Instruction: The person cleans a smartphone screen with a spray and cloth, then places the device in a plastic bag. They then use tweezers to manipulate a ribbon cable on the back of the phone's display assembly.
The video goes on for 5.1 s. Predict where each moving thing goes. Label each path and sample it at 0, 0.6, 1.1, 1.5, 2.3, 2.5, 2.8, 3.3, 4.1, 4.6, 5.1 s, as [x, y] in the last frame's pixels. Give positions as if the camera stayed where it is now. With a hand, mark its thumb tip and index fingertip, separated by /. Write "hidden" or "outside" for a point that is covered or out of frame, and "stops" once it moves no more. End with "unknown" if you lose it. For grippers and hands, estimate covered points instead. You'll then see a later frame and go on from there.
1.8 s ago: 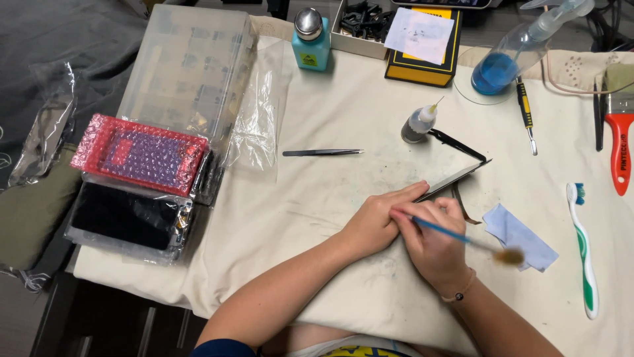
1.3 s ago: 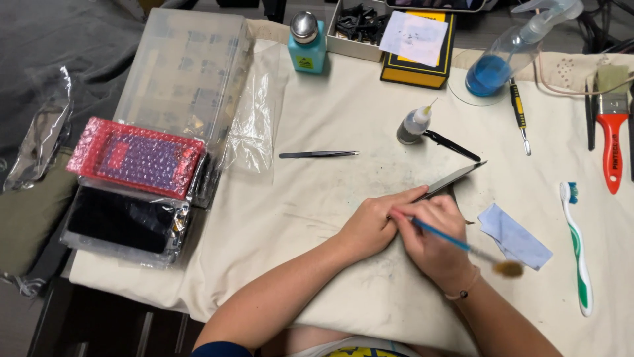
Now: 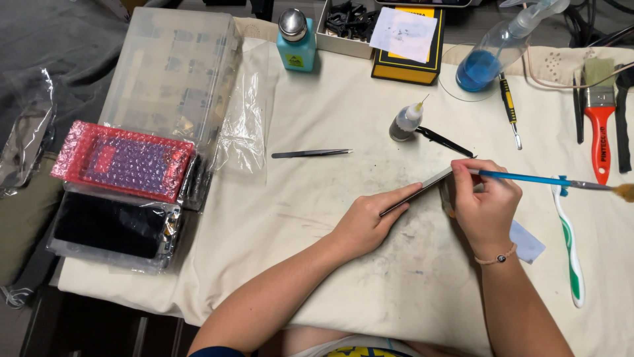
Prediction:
thin blue-handled paintbrush: [550, 181] [549, 177] [527, 195] [470, 227] [437, 244] [442, 241] [453, 238] [505, 203] [562, 173] [498, 203] [444, 236]
left hand: [404, 203]/[422, 183] [405, 203]/[422, 183] [405, 203]/[421, 184] [404, 202]/[420, 185] [400, 215]/[391, 157] [396, 208]/[412, 176] [401, 202]/[419, 185] [400, 202]/[420, 183] [400, 207]/[420, 185] [402, 202]/[422, 183] [398, 202]/[416, 183]
right hand: [457, 162]/[457, 165] [458, 162]/[457, 168] [439, 173]/[439, 177] [405, 195]/[405, 196] [382, 210]/[385, 207] [386, 207]/[390, 204] [394, 201]/[398, 200] [429, 177]/[430, 179] [475, 154]/[472, 162] [424, 182]/[425, 186] [388, 206]/[388, 204]

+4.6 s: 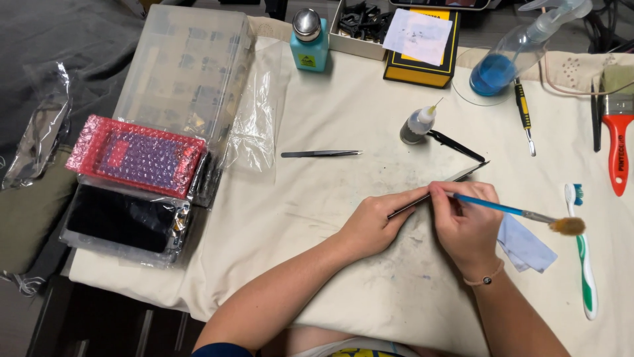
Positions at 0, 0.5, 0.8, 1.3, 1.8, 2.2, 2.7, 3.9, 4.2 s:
black phone display assembly: [431, 191] [438, 186] [435, 186] [413, 167] [417, 164] [419, 166] [422, 171] [395, 222] [396, 222]
thin blue-handled paintbrush: [510, 209] [454, 240] [564, 144] [506, 177] stops
left hand: [411, 205]/[432, 186] [406, 205]/[426, 186] [409, 208]/[422, 188] [393, 192]/[407, 169] [400, 199]/[409, 166] [398, 201]/[411, 170] [400, 207]/[414, 175] [381, 186]/[386, 160] [394, 228]/[390, 167]
right hand: [434, 185]/[435, 190] [397, 209]/[397, 207] [475, 178]/[482, 201] [506, 73]/[504, 54] [457, 10]/outside outside outside [448, 173]/[479, 148] [502, 35]/outside

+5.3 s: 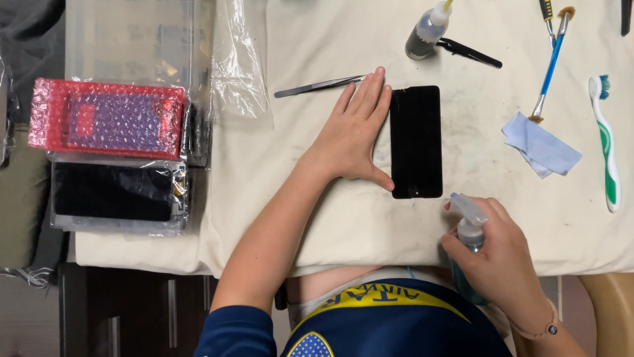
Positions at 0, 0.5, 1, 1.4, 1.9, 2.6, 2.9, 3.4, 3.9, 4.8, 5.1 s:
clear spray bottle of blue cleaner: [470, 248] [480, 248] [565, 82] outside outside stops
small light blue cloth: [541, 146] [541, 146] [541, 146] [541, 146] [519, 135] [435, 112] [438, 94] [413, 105] [413, 88] [409, 105] [414, 120]
left hand: [394, 193]/[390, 85] [394, 193]/[391, 85] [395, 194]/[391, 86] [393, 191]/[389, 86] [392, 193]/[388, 88] [394, 192]/[389, 86] [394, 190]/[391, 82] [395, 192]/[379, 90] stops
right hand: [450, 236]/[446, 210] [461, 232]/[465, 228] [588, 41]/outside outside [511, 157]/[519, 141] [448, 123]/[428, 117] [459, 102]/[431, 98] [433, 112]/[405, 112] [420, 91]/[401, 96] [415, 107]/[399, 114] [421, 126]/[400, 131]

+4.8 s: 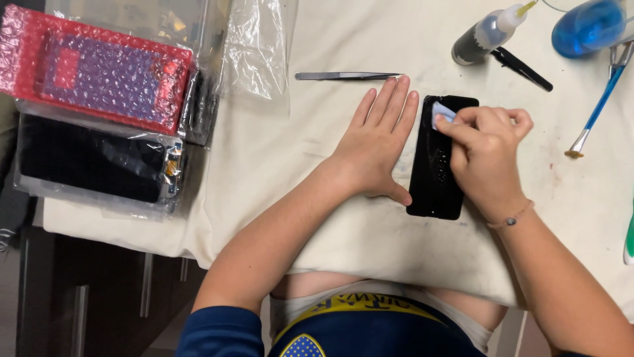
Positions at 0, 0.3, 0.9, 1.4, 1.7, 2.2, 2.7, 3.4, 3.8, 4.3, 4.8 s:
small light blue cloth: [442, 115] [446, 134] [430, 150] [440, 163] [439, 176] [431, 212] [436, 211] [478, 198] [446, 202] [446, 99] [419, 201]
left hand: [409, 205]/[415, 94] [408, 207]/[415, 96] [402, 212]/[418, 97] [400, 215]/[425, 101] [400, 215]/[425, 101] [401, 215]/[427, 101] [403, 214]/[428, 101] [410, 211]/[428, 101] [408, 213]/[426, 100] [407, 213]/[414, 95] [397, 219]/[413, 98]
right hand: [452, 121]/[433, 125] [454, 142]/[430, 144] [442, 154]/[418, 158] [457, 169]/[428, 169] [455, 184]/[426, 182] [441, 216]/[418, 218] [443, 214]/[420, 213] [484, 202]/[460, 203] [455, 234]/[436, 207] [448, 147]/[434, 102] [427, 248]/[405, 209]

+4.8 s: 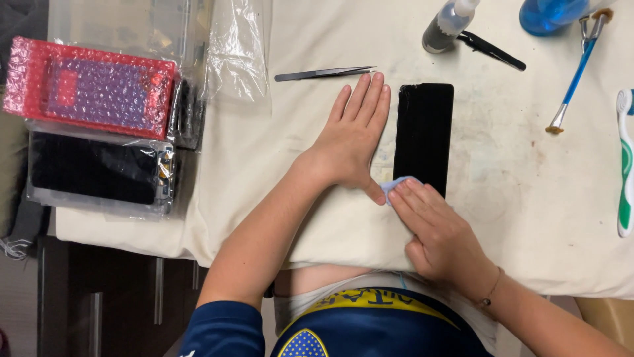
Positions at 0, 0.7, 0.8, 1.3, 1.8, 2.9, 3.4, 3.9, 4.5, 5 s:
small light blue cloth: [396, 185] [400, 176] [404, 190] [417, 110] [422, 108] [486, 162] [576, 152] stops
clear plastic bag: [239, 53] [239, 53] [239, 53] [239, 53] [239, 53] [218, 7] outside [397, 133] [385, 127] [369, 248]
left hand: [382, 207]/[386, 89] [388, 204]/[386, 90] [388, 205]/[386, 90] [390, 204]/[387, 89] [381, 182]/[376, 85] [247, 53]/[249, 50] [343, 78]/[337, 89] [378, 150]/outside [294, 73]/[285, 18] [401, 195]/[411, 143]
right hand: [412, 233]/[387, 196] [417, 227]/[394, 184] [423, 238]/[397, 198] [424, 167]/[412, 114] [437, 147]/[415, 107] [488, 169]/[487, 162] [393, 163]/[415, 73] [387, 146]/[394, 126] [429, 161]/[424, 142] [416, 206]/[393, 173]

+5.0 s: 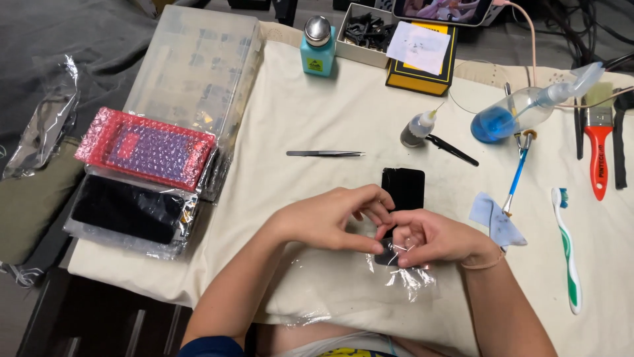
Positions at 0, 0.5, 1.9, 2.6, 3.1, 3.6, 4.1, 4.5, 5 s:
black phone display assembly: [400, 209] [400, 209] [485, 156] [466, 159] [469, 160] [448, 167] [441, 174] [411, 172] [394, 195]
clear plastic bag: [352, 283] [367, 254] [368, 259] [382, 265] [381, 267] [385, 263] [394, 227] [357, 153] [312, 175]
left hand: [380, 250]/[389, 212] [383, 215]/[381, 213] [376, 189]/[381, 192] [396, 207]/[396, 202] [397, 207]/[401, 202] [397, 205]/[404, 201] [393, 202]/[401, 193] [369, 171]/[376, 169] [381, 192]/[367, 184]
right hand: [396, 267]/[378, 237] [418, 181]/[426, 180] [501, 156]/[501, 152] [491, 162]/[496, 143] [493, 163]/[499, 144] [475, 167]/[476, 149] [460, 172]/[466, 155] [524, 174]/[450, 145] [404, 193]/[440, 179]

